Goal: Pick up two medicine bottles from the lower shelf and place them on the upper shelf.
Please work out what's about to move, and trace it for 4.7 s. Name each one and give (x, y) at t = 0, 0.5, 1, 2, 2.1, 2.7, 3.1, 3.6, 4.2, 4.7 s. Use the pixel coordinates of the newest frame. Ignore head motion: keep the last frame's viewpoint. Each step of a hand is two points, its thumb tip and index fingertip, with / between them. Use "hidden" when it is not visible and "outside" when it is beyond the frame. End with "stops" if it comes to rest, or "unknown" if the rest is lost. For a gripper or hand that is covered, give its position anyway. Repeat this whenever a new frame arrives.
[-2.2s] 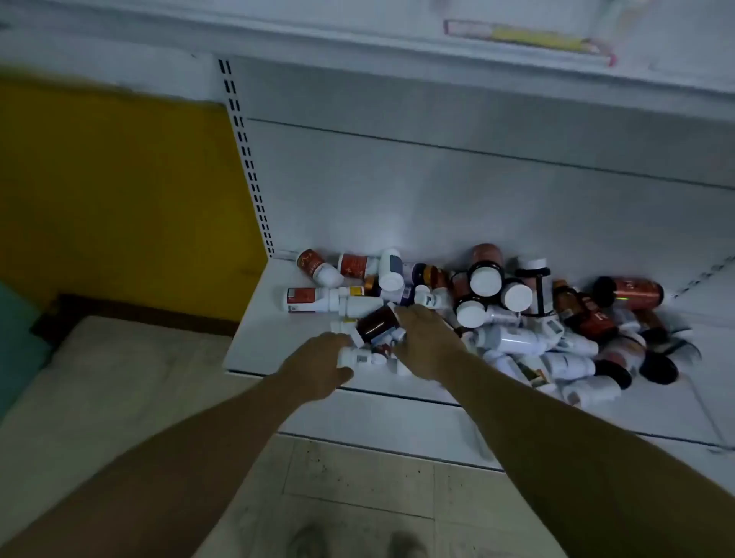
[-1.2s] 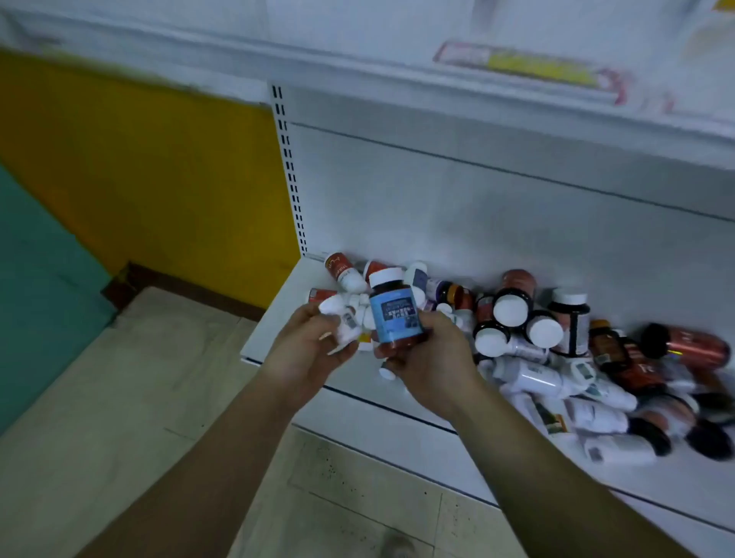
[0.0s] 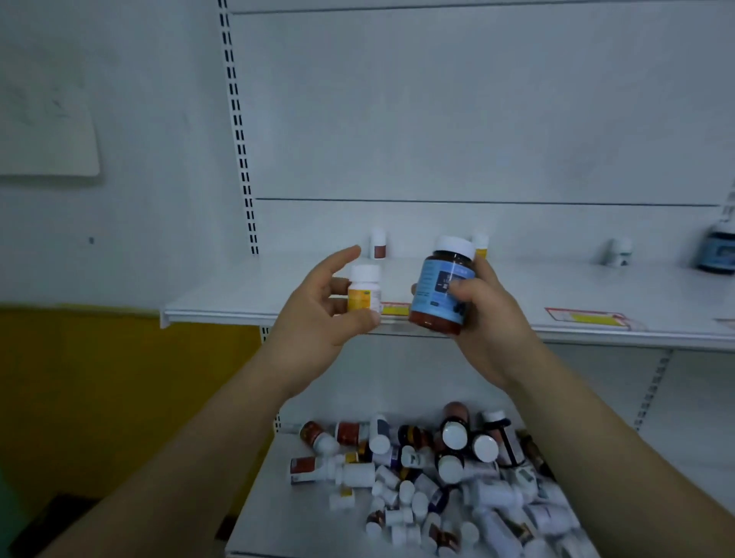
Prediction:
small white bottle with yellow label: (364, 290) (439, 274) (477, 258) (490, 248) stops
brown bottle with blue label: (442, 286) (521, 262) (536, 257) (541, 253) (542, 254) (611, 284) (560, 449) (543, 501) (557, 479) outside
white bottle with purple stripe: (500, 535) (500, 535) (500, 535) (500, 535) (500, 535) (500, 535) (500, 535) (506, 537) (503, 470) (733, 460)
left hand: (380, 311)/(367, 247) (449, 286)/(456, 259) (492, 270)/(484, 243) (503, 259)/(490, 227) (504, 263)/(487, 233) (578, 365)/(575, 336) (476, 543)/(467, 504) outside/(495, 507) (512, 487)/(500, 454) (709, 451)/outside
right hand: (446, 293)/(435, 254) (510, 269)/(522, 223) (532, 262)/(534, 227) (536, 254)/(547, 217) (536, 255)/(547, 217) (602, 289)/(617, 225) (553, 459)/(557, 398) (540, 512)/(533, 461) (552, 478)/(552, 434) outside

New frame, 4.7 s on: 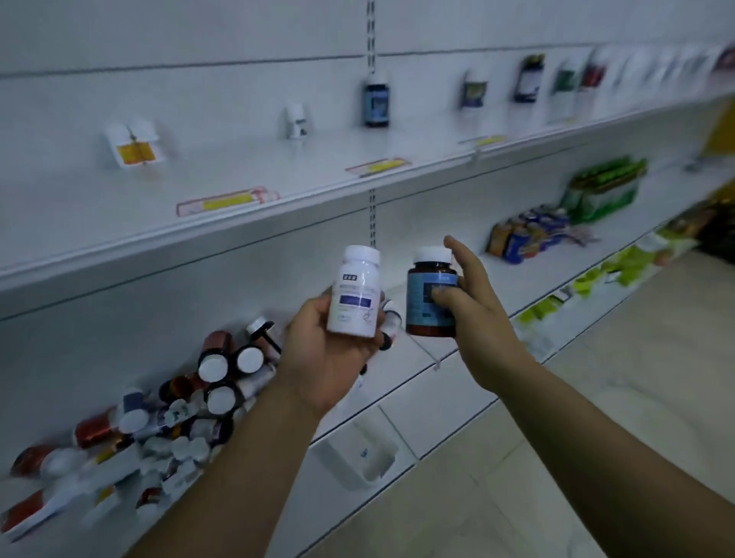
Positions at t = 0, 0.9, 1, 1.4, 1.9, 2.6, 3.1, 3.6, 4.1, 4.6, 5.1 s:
brown bottle with blue label: (432, 292) outside outside outside outside outside (688, 60) (509, 81) (436, 87) (487, 76) (546, 64)
white bottle with purple stripe: (356, 292) outside outside outside outside outside (720, 59) (532, 65) (492, 75) (516, 52) (681, 57)
left hand: (342, 293)/(375, 288) outside (734, 102)/(725, 59) outside (704, 95)/(697, 65) (674, 101)/(671, 62) (621, 102)/(609, 72) (464, 111)/(440, 75) (436, 119)/(411, 87) (468, 91)/(450, 62) (657, 76)/(643, 55)
right hand: (435, 286)/(446, 236) outside outside outside (729, 61)/(726, 35) (678, 79)/(681, 40) (632, 74)/(631, 37) (470, 96)/(457, 64) (411, 107)/(400, 72) (470, 110)/(451, 77) (647, 92)/(637, 79)

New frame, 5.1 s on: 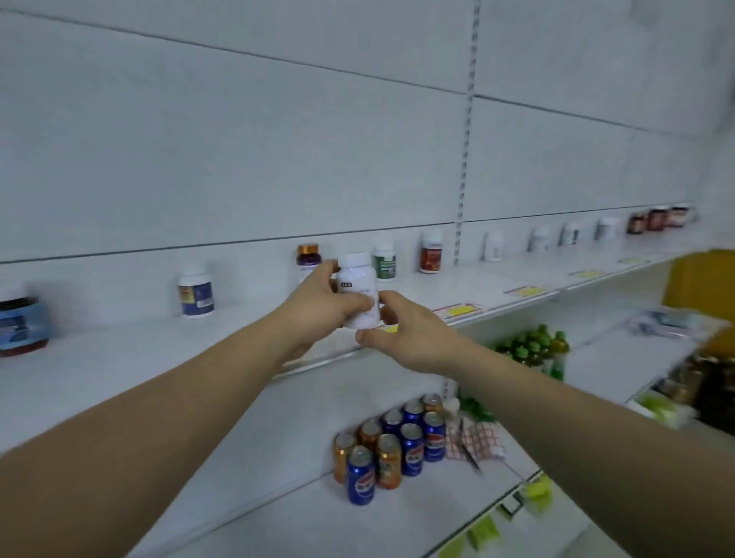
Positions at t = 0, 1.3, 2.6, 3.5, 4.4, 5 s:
white bottle with purple stripe: (358, 290) (547, 249) (528, 241) (515, 240) (562, 233) hidden
left hand: (373, 302)/(360, 267) (543, 258)/(531, 233) (517, 249)/(494, 225) (506, 252)/(486, 228) (552, 291)/(513, 272) outside
right hand: (355, 328)/(363, 298) (544, 261)/(531, 257) (538, 263)/(520, 258) (538, 263)/(520, 259) (528, 263)/(495, 250) outside

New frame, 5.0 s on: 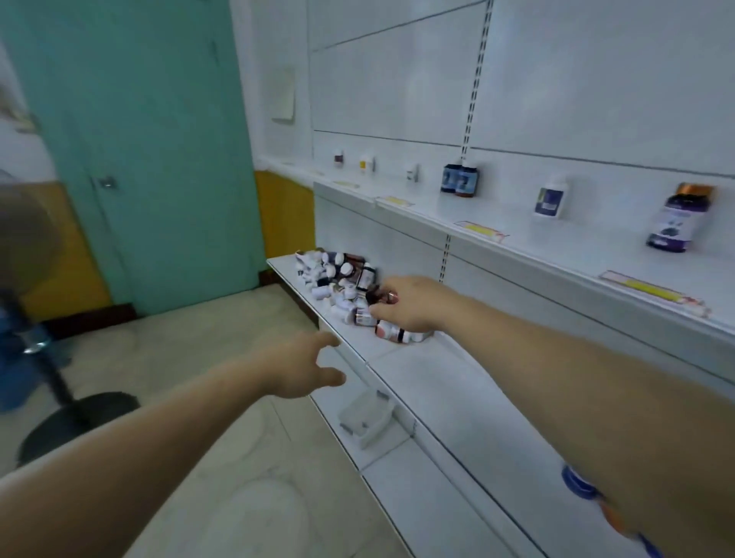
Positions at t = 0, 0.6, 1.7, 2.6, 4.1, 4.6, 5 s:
dark bottle with pink label: hidden (353, 286) (378, 319) (346, 263) outside hidden hidden
dark bottle with pink label: (393, 333) hidden (379, 338) (357, 277) hidden hidden hidden
left hand: (348, 374)/(339, 337) (330, 314)/(326, 302) (368, 325)/(374, 309) (334, 249)/(349, 257) unknown
right hand: (367, 310)/(381, 302) (349, 285)/(358, 279) (385, 324)/(399, 328) (347, 259)/(360, 264) unknown

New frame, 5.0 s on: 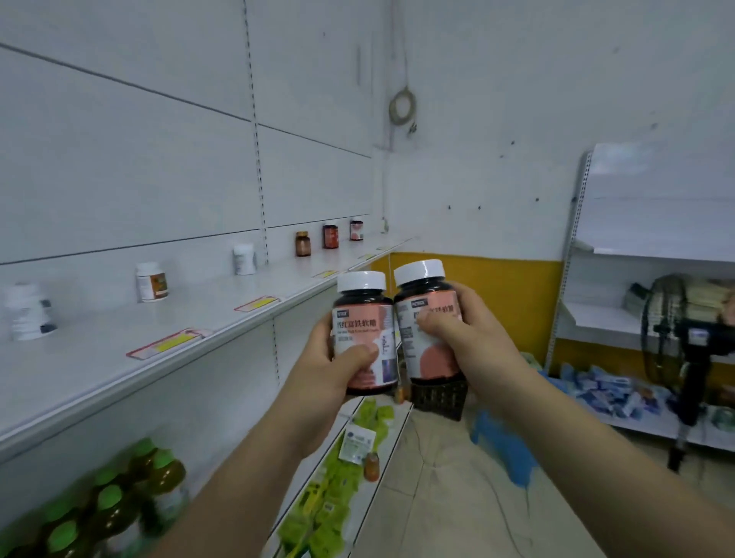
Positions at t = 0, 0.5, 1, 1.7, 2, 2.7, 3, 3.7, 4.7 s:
dark bottle with pink label: (364, 334) (431, 273) (440, 246) (403, 228) (383, 229) (371, 229) (370, 228) (370, 228) hidden
dark bottle with pink label: (428, 322) (468, 268) (464, 246) (418, 226) (398, 223) (370, 227) (366, 227) (364, 226) hidden
left hand: (369, 350)/(362, 315) (435, 279)/(423, 252) (443, 252)/(438, 232) (408, 231)/(396, 220) (389, 231)/(374, 221) (376, 233)/(365, 226) (373, 232)/(366, 224) (374, 232)/(368, 227) (397, 262)/(378, 254)
right hand: (416, 313)/(426, 281) (461, 264)/(470, 244) (458, 243)/(463, 231) (415, 226)/(415, 216) (396, 223)/(395, 214) (371, 228)/(365, 221) (368, 230)/(361, 221) (367, 232)/(360, 219) (377, 238)/(357, 229)

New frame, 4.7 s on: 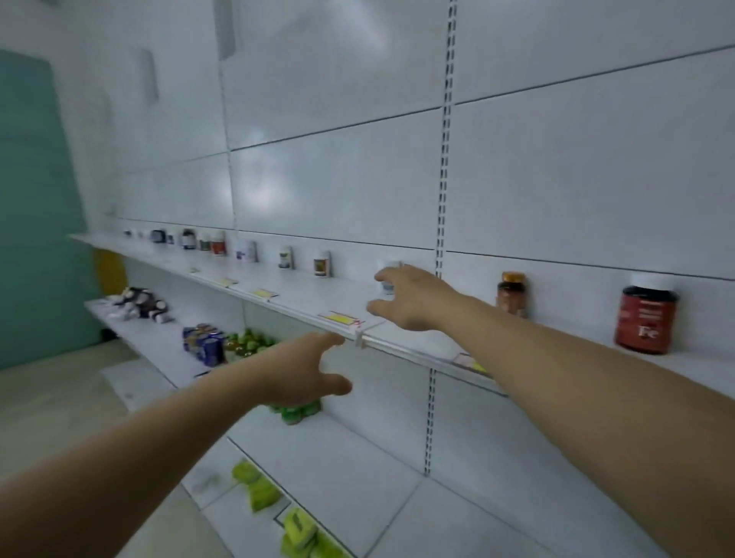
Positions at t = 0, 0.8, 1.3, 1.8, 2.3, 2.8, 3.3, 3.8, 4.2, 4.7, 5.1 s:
dark bottle with pink and white label: hidden hidden hidden hidden (130, 292) (130, 292) (130, 291) (127, 288) (95, 276) (71, 265) (54, 262)
red Fe bottle: hidden hidden (158, 304) (158, 304) (158, 304) (158, 304) (158, 303) (152, 298) (108, 287) (75, 274) (54, 273)
left hand: (355, 380)/(348, 332) (144, 355)/(136, 340) (92, 322)/(89, 313) (90, 304)/(90, 300) (86, 296)/(87, 294) (103, 289)/(104, 290) (128, 295)/(134, 288) (126, 287)/(130, 283) (99, 269)/(103, 267) (78, 256)/(78, 262) (60, 256)/(59, 257)
right hand: (364, 302)/(373, 273) (141, 321)/(151, 309) (101, 297)/(112, 290) (102, 290)/(114, 287) (105, 289)/(118, 287) (126, 290)/(139, 292) (148, 304)/(161, 298) (147, 294)/(155, 294) (109, 275)/(118, 277) (73, 261)/(83, 265) (55, 259)/(62, 259)

